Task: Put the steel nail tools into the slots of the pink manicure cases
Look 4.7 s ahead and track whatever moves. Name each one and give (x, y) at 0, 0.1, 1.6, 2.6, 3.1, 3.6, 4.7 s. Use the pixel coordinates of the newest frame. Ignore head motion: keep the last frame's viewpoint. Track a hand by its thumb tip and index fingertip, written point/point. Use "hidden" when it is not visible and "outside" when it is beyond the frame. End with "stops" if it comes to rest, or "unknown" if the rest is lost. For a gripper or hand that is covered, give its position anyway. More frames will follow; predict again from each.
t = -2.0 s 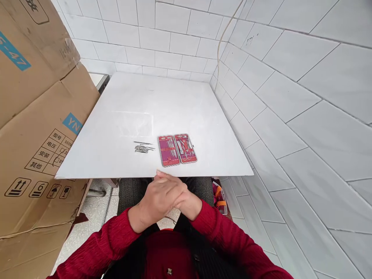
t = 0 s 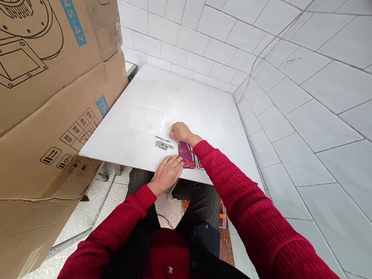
slim steel cuticle pusher: (171, 134) (163, 136) hidden hidden hidden hidden hidden
slim steel nail pick: (194, 150) (194, 150) (194, 150) (191, 151) (192, 150) (192, 149) (183, 138)
right hand: (173, 136)/(171, 138) (166, 137)/(166, 139) (185, 136)/(184, 142) (191, 146)/(192, 147) (192, 146)/(191, 146) (191, 146)/(190, 152) (182, 135)/(182, 139)

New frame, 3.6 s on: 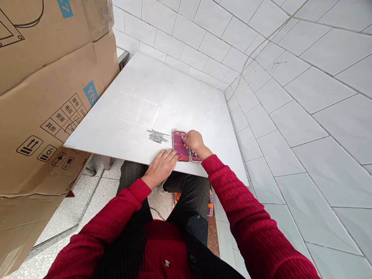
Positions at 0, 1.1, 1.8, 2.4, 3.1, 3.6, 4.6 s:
slim steel nail pick: (185, 143) (177, 132) hidden hidden hidden hidden hidden
left hand: (175, 162)/(179, 157) (175, 162)/(178, 157) (174, 160)/(179, 155) (172, 158)/(182, 153) (178, 157)/(181, 154) stops
right hand: (185, 140)/(184, 145) (176, 128)/(175, 133) (189, 124)/(187, 126) (198, 135)/(197, 134) (207, 133)/(206, 134) (203, 132)/(206, 139) (212, 134)/(212, 137)

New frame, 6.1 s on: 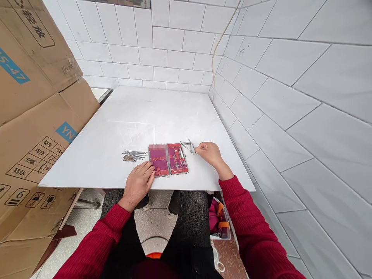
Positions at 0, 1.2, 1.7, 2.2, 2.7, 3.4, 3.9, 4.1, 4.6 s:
small steel scissors: (177, 164) (178, 165) (195, 161) stops
right hand: (196, 152)/(199, 156) (185, 170)/(184, 172) (200, 166)/(199, 166) (184, 153)/(186, 156) unknown

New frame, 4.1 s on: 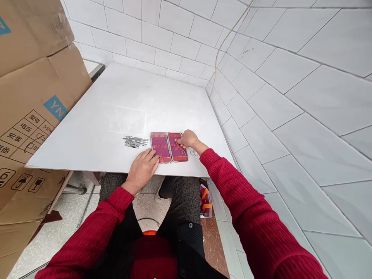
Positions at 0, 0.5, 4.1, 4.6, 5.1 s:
left hand: (157, 161)/(159, 158) (160, 163)/(159, 158) (175, 218)/(166, 212) (166, 198)/(160, 192) (154, 189)/(153, 186)
right hand: (177, 143)/(180, 145) (177, 136)/(178, 140) (150, 186)/(150, 200) (132, 182)/(137, 189) (130, 150)/(133, 169)

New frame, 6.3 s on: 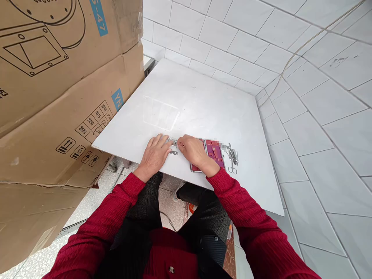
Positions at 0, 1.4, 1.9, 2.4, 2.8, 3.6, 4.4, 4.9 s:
right hand: (179, 145)/(178, 147) (183, 141)/(183, 146) (183, 142)/(182, 144) (185, 142)/(182, 144) (185, 143)/(180, 145) (187, 136)/(185, 140) (185, 145)/(184, 147) (186, 142)/(185, 145)

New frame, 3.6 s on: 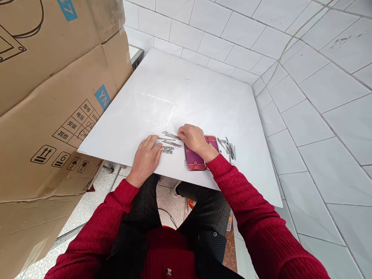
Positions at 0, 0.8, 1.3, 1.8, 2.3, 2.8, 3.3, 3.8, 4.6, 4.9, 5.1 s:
thin steel nail tool: hidden (171, 141) (171, 141) (170, 141) (171, 139) (190, 136) (191, 139) (189, 139) (189, 144) (188, 146) (188, 148)
left hand: (161, 149)/(165, 147) (162, 150)/(164, 150) (163, 150)/(164, 149) (163, 150)/(164, 150) (162, 150)/(164, 150) (161, 150)/(164, 149) (185, 173)/(189, 167) stops
right hand: (181, 133)/(179, 137) (180, 142)/(179, 145) (180, 140)/(180, 143) (176, 140)/(178, 145) (176, 139)/(176, 142) (190, 140)/(187, 138) (190, 138)/(187, 132) (189, 140)/(184, 132) (191, 140)/(185, 137) (190, 144)/(185, 142) (188, 144)/(182, 142)

